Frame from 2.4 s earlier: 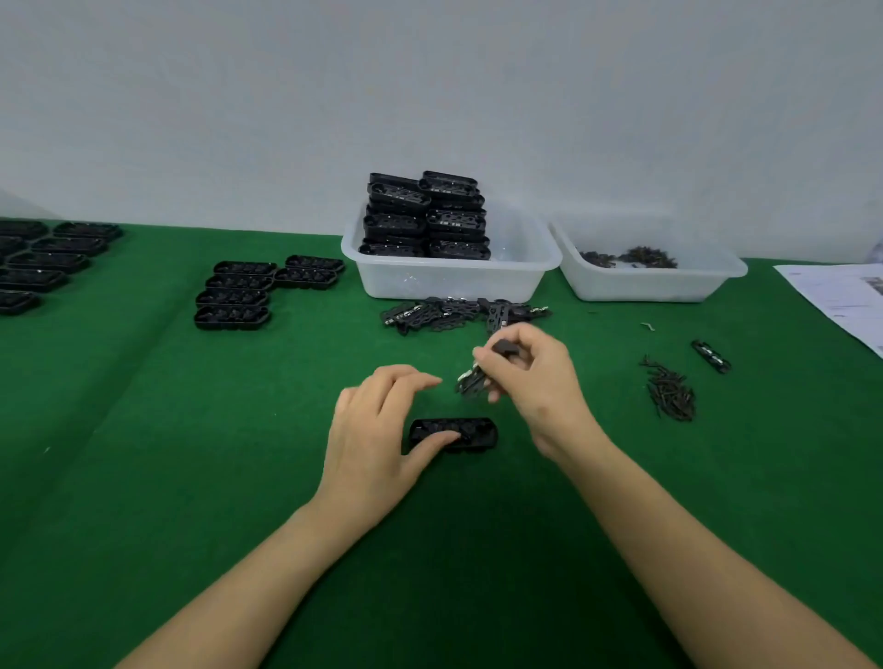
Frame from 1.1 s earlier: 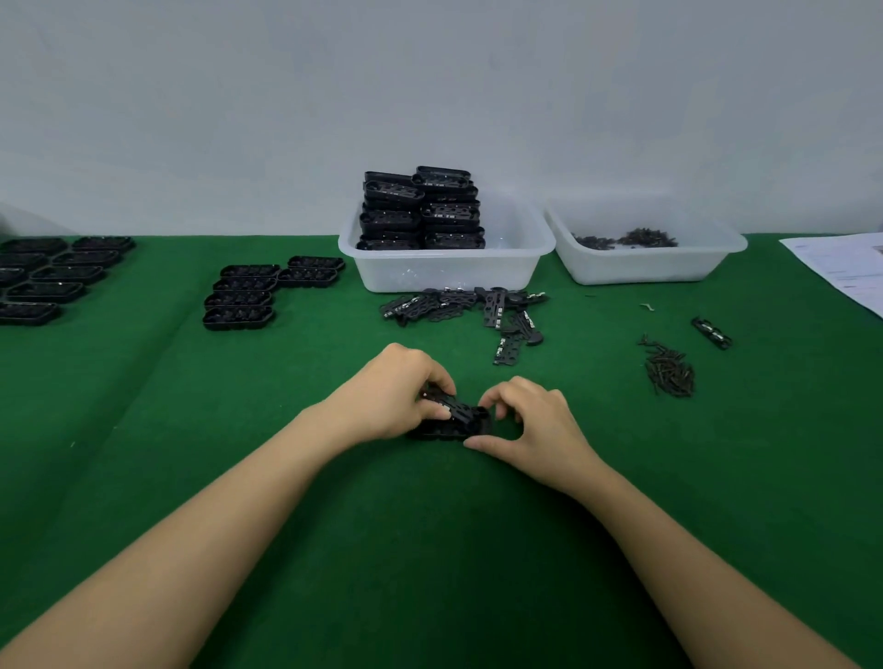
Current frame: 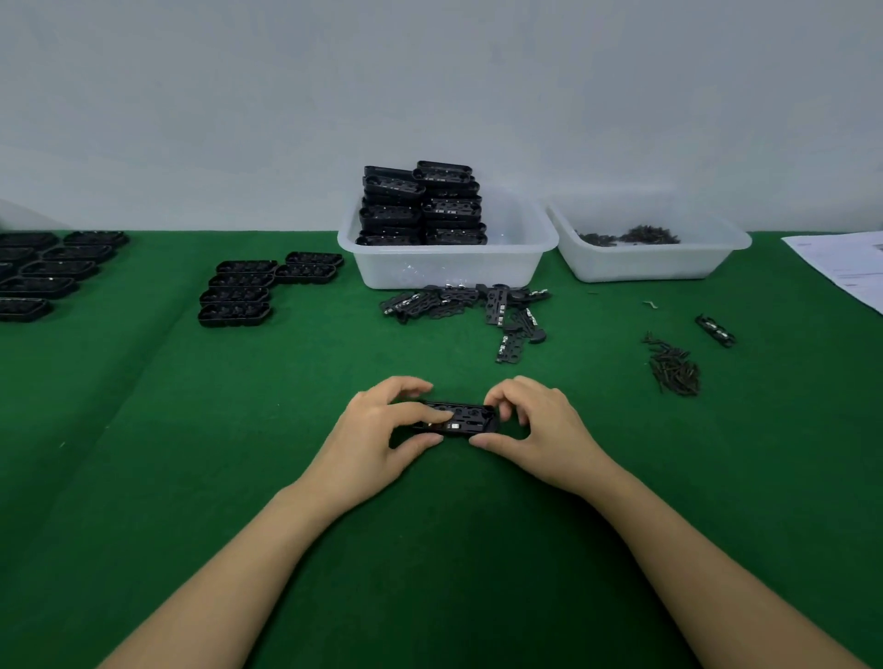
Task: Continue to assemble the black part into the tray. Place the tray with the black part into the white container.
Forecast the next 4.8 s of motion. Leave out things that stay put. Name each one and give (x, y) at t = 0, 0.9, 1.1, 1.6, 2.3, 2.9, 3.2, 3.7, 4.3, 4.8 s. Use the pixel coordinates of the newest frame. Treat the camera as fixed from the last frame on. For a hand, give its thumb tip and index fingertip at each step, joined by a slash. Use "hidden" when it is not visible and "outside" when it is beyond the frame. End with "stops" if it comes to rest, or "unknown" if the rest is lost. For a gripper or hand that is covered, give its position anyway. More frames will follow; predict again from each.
black plastic tray: (451, 419) (440, 421) (445, 419) (448, 419) (450, 418) (450, 419) (446, 415) hidden hidden (454, 228)
black perforated plate with metal tabs: (453, 418) (443, 420) (448, 418) (449, 419) (452, 416) (452, 419) (448, 414) hidden hidden (454, 227)
right hand: (466, 437)/(484, 412) (658, 375)/(660, 379) (616, 337)/(619, 341) (454, 415)/(461, 411) (459, 419)/(473, 397) (488, 421)/(481, 394) (504, 368)/(502, 373) unknown

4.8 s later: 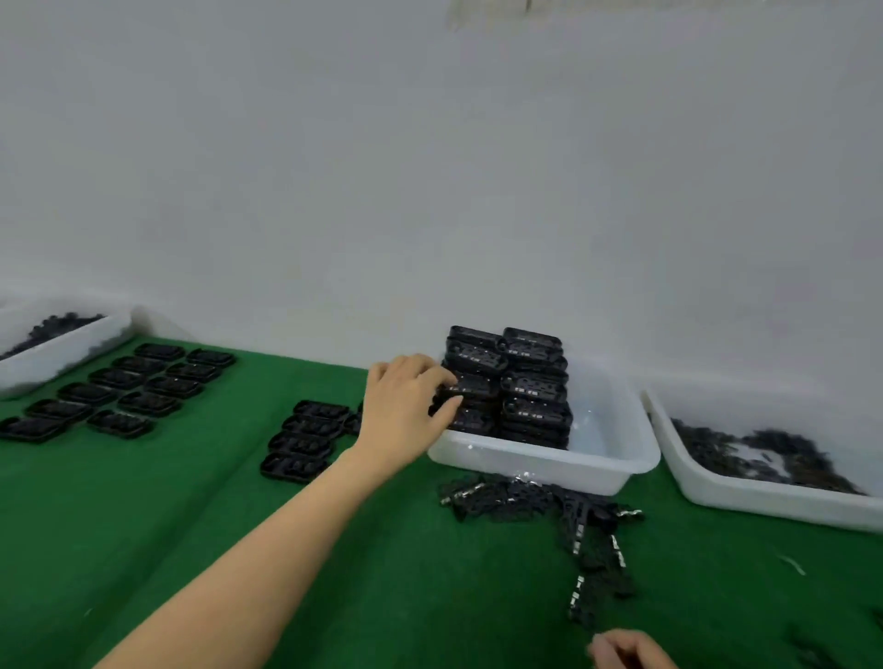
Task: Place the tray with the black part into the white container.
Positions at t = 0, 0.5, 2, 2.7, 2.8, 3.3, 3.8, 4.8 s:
black plastic tray: (295, 468) (295, 468) outside outside outside outside outside outside
black perforated plate with metal tabs: (585, 600) (585, 600) (585, 600) (612, 591) (583, 594) (495, 666) outside outside

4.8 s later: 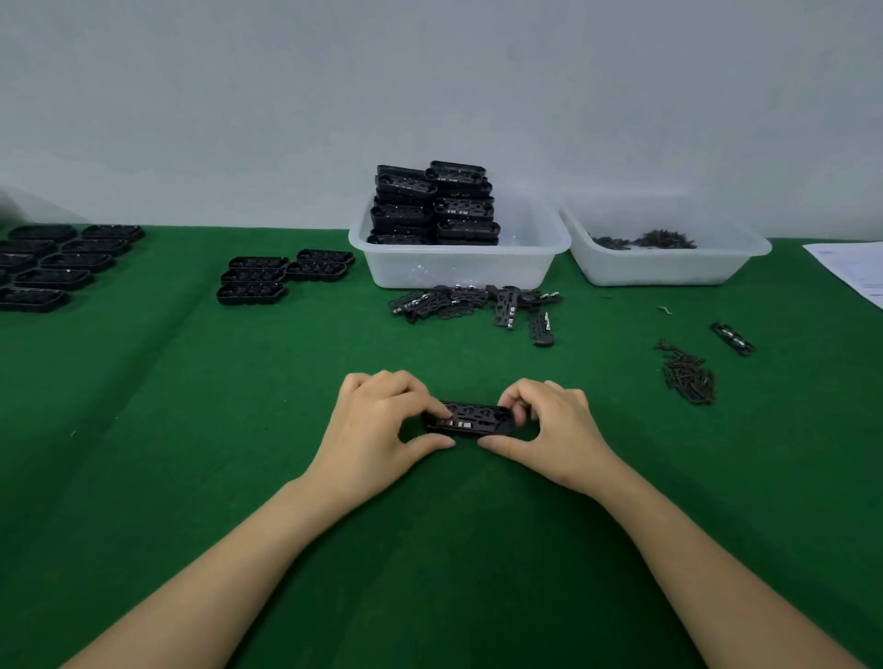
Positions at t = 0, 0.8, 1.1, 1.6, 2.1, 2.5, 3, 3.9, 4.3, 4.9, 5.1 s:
left hand: (453, 443)/(449, 411) (452, 452)/(469, 417) (446, 448)/(468, 418) (449, 442)/(459, 421) (439, 445)/(451, 431) (453, 439)/(457, 432) (443, 445)/(458, 429) (435, 438)/(442, 392) stops
right hand: (474, 437)/(499, 413) (477, 440)/(496, 416) (473, 439)/(494, 417) (474, 438)/(493, 415) (475, 441)/(494, 417) (594, 362)/(601, 363) (657, 343)/(653, 342) (483, 382)/(482, 383) (474, 397)/(470, 397) (471, 413)/(472, 410) (470, 417)/(481, 393)

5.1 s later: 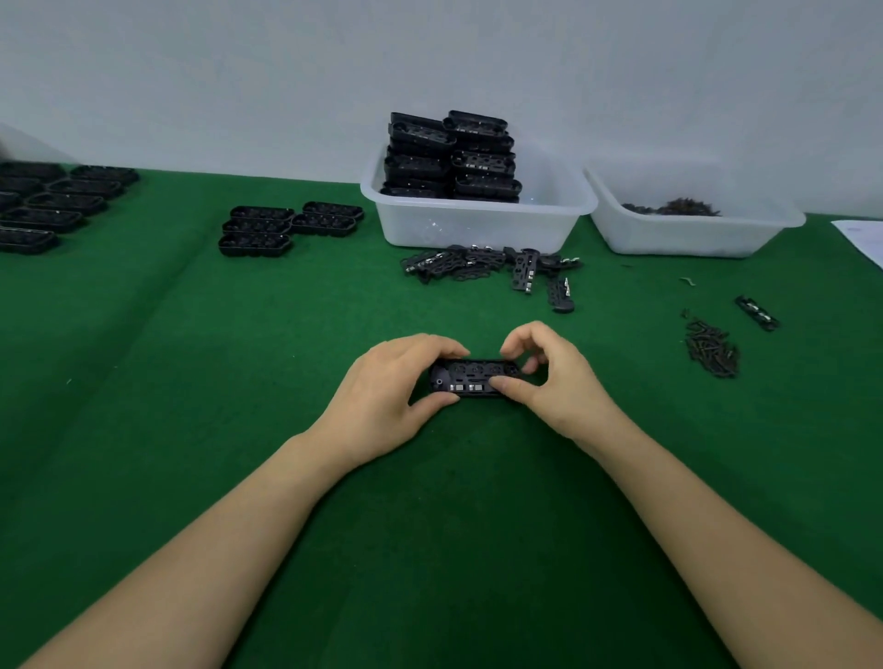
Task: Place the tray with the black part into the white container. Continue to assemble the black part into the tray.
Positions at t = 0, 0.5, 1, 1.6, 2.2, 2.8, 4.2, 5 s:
black plastic tray: (475, 378) (474, 379) (460, 356) hidden hidden hidden (426, 105) (426, 105)
black perforated plate with metal tabs: (475, 378) (474, 379) (460, 355) hidden hidden hidden (426, 104) (426, 104)
black plastic tray: (255, 246) (255, 246) (255, 246) (255, 246) hidden hidden (467, 385) (487, 390)
left hand: (453, 396)/(460, 352) (452, 396)/(457, 355) (446, 349)/(452, 317) unknown
right hand: (487, 381)/(501, 356) (512, 379)/(507, 344) (515, 347)/(512, 323) unknown

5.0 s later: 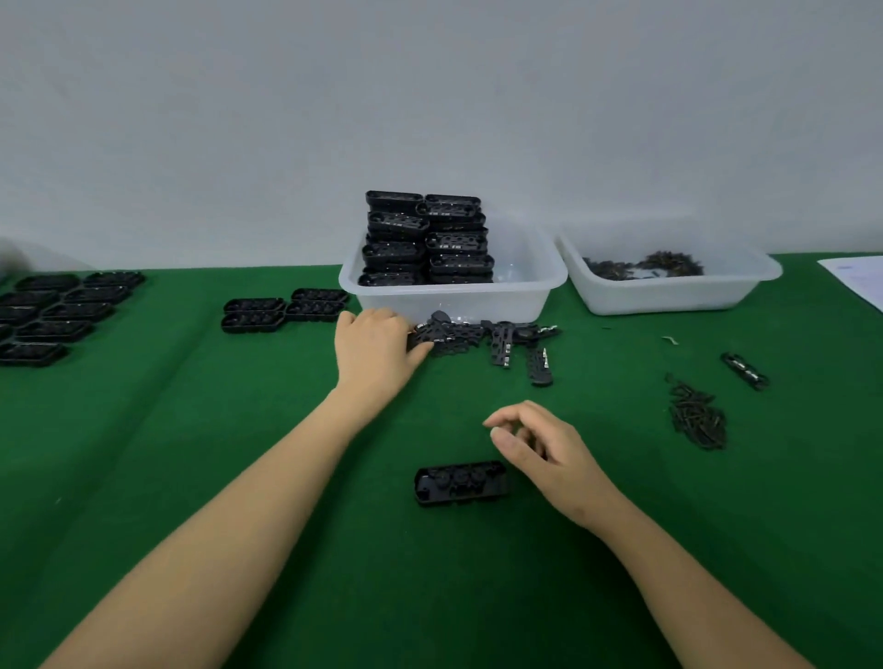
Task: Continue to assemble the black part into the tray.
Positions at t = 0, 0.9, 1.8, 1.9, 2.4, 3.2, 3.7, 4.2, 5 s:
black perforated plate with metal tabs: hidden (474, 438) (473, 466) (471, 466) (470, 466) (455, 481) stops
left hand: (431, 339)/(407, 334) (475, 455)/(476, 419) (476, 472)/(490, 449) (472, 474)/(485, 449) (473, 472)/(488, 452) (429, 504)/(449, 488) (434, 498)/(452, 488) (444, 499)/(456, 473) (447, 498)/(452, 480)
right hand: (492, 431)/(483, 430) (468, 452)/(476, 412) (471, 508)/(487, 465) (469, 512)/(486, 463) (471, 515)/(482, 466) (463, 509)/(482, 468) (649, 359)/(650, 367) (664, 359)/(671, 371) (434, 470)/(441, 487)

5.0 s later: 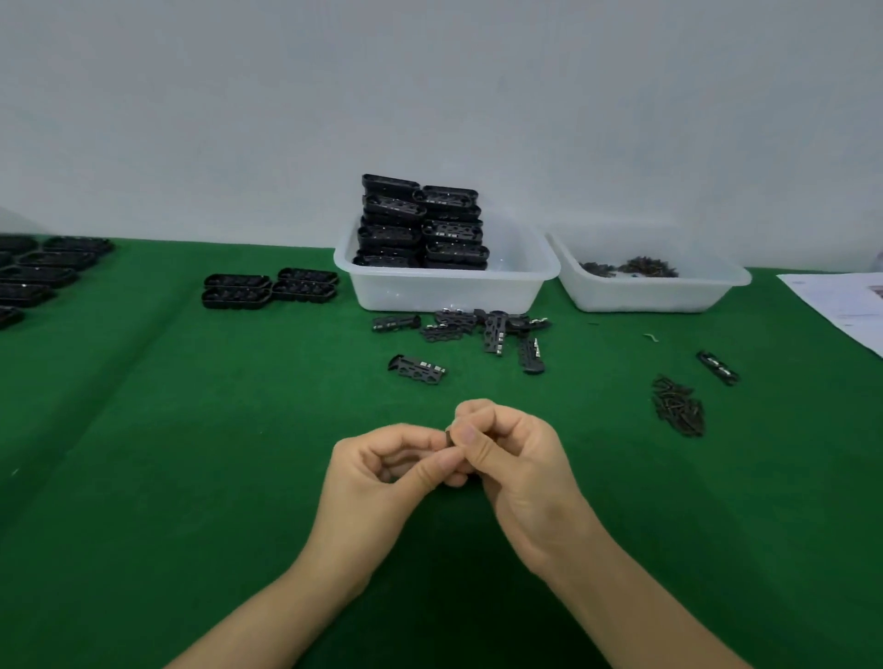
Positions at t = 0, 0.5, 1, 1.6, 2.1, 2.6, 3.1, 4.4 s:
black plastic tray: (455, 459) (457, 460) (457, 460) (460, 458) (475, 457) (478, 459) (456, 459) (449, 457)
black perforated plate with metal tabs: (457, 459) (459, 460) (460, 460) (463, 458) (478, 458) (481, 460) (456, 459) (450, 457)
left hand: (461, 465)/(463, 450) (442, 444)/(443, 427) (451, 453)/(452, 447) (469, 465)/(466, 457) (460, 453)/(450, 461) (473, 466)/(469, 461) (445, 484)/(446, 432) (443, 477)/(444, 416)
right hand: (452, 435)/(456, 454) (636, 362)/(639, 369) (469, 493)/(471, 417) (457, 478)/(462, 439) (460, 477)/(463, 439) (460, 475)/(464, 436) (466, 476)/(466, 440) (459, 481)/(468, 447)

